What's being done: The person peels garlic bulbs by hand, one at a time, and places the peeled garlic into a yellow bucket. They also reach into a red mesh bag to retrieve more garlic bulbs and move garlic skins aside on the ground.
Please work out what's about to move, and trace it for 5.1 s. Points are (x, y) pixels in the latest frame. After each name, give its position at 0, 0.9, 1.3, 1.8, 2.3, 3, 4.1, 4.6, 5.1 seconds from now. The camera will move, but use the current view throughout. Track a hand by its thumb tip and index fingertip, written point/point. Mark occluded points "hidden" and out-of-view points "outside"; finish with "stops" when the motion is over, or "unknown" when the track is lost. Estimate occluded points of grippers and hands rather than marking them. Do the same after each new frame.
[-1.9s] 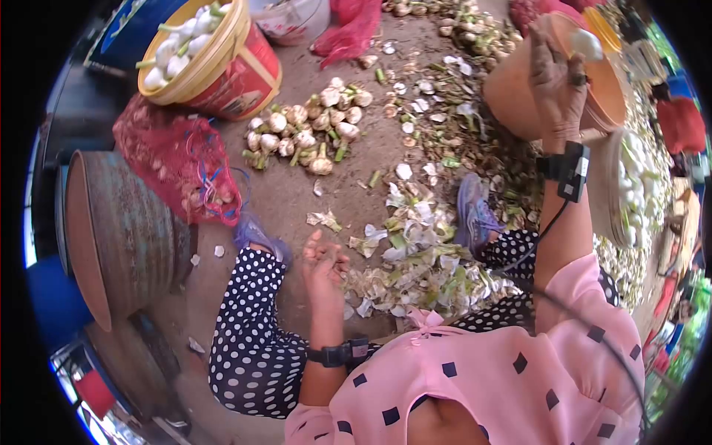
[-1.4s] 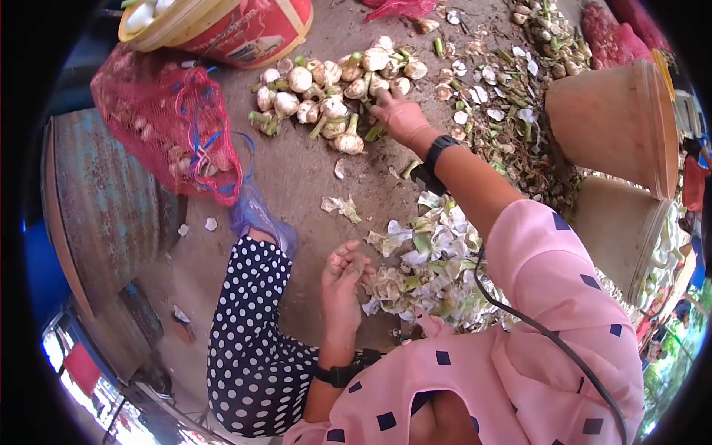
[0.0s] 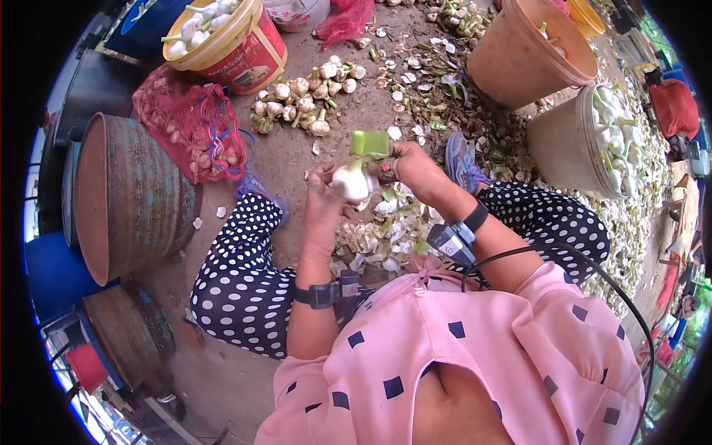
garlic bulb with stalk: (350, 181) (312, 172) outside hidden hidden hidden hidden hidden hidden
garlic bulb with stalk: hidden hidden (337, 45) (314, 39) (299, 5) (464, 121) (374, 193) (451, 205) (457, 173)
garlic skin with green leaf: (370, 145) (480, 132) (384, 188) (384, 188) hidden hidden hidden hidden hidden
left hand: (345, 179)/(338, 167) (289, 182)/(297, 166) (180, 58)/(195, 38) (308, 124)/(317, 123) (333, 103)/(326, 90) (356, 144)/(350, 115) (330, 178)/(330, 174) (351, 199)/(354, 191) (349, 195)/(348, 175)
right hand: (376, 165)/(363, 164) (469, 130)/(445, 118) (392, 173)/(388, 163) (326, 72)/(321, 65) (340, 99)/(338, 95) (389, 142)/(378, 129) (405, 185)/(398, 158) (396, 179)/(398, 172) (398, 193)/(381, 160)

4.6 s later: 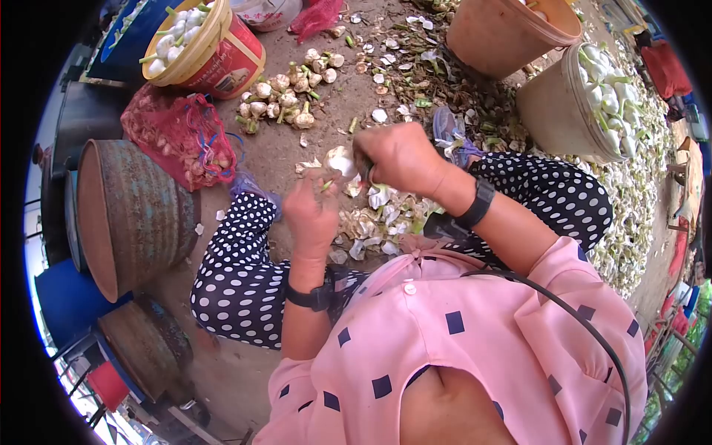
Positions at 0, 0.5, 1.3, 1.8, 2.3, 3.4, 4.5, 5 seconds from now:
garlic bulb with stalk: (340, 162) (349, 127) hidden hidden hidden hidden hidden hidden
garlic bulb with stalk: (336, 60) (336, 60) (325, 52) (302, 141) (314, 153) (330, 160) stops
left hand: (326, 184)/(327, 175) (324, 180)/(319, 161) (316, 163)/(313, 159) (291, 145)/(297, 136) (328, 160)/(308, 138) (315, 158)/(333, 154) (337, 176)/(323, 151) (325, 164)/(319, 153)
right hand: (368, 158)/(370, 151) (370, 172)/(352, 141) (330, 55)/(332, 53) (309, 142)/(304, 131) (323, 137)/(320, 139) (354, 147)/(343, 146) (372, 168)/(351, 152) (364, 178)/(350, 165)

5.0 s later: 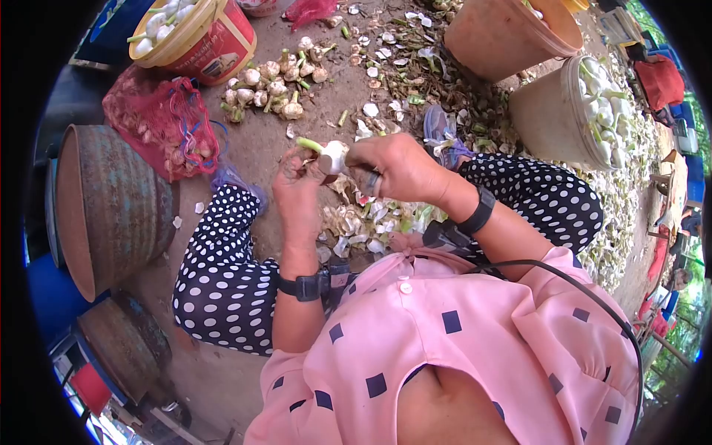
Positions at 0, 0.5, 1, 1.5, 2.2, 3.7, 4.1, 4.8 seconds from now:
garlic bulb with stalk: (332, 157) (302, 151) outside hidden hidden hidden hidden hidden
garlic bulb with stalk: (319, 75) (319, 75) (319, 75) (320, 73) (317, 142) (318, 187) (300, 196) (418, 69)
left hand: (324, 159)/(318, 146) (287, 162)/(283, 150) (305, 153)/(305, 143) (290, 151)/(292, 146) (322, 143)/(301, 124) (296, 249)/(274, 241) (290, 286)/(283, 287) (480, 166)/(406, 18)
right hand: (366, 177)/(352, 161) (400, 172)/(394, 144) (424, 5)/outside (316, 80)/(315, 73) (318, 121)/(319, 125) (398, 194)/(394, 164) (366, 259)/(361, 244) (536, 135)/(524, 32)

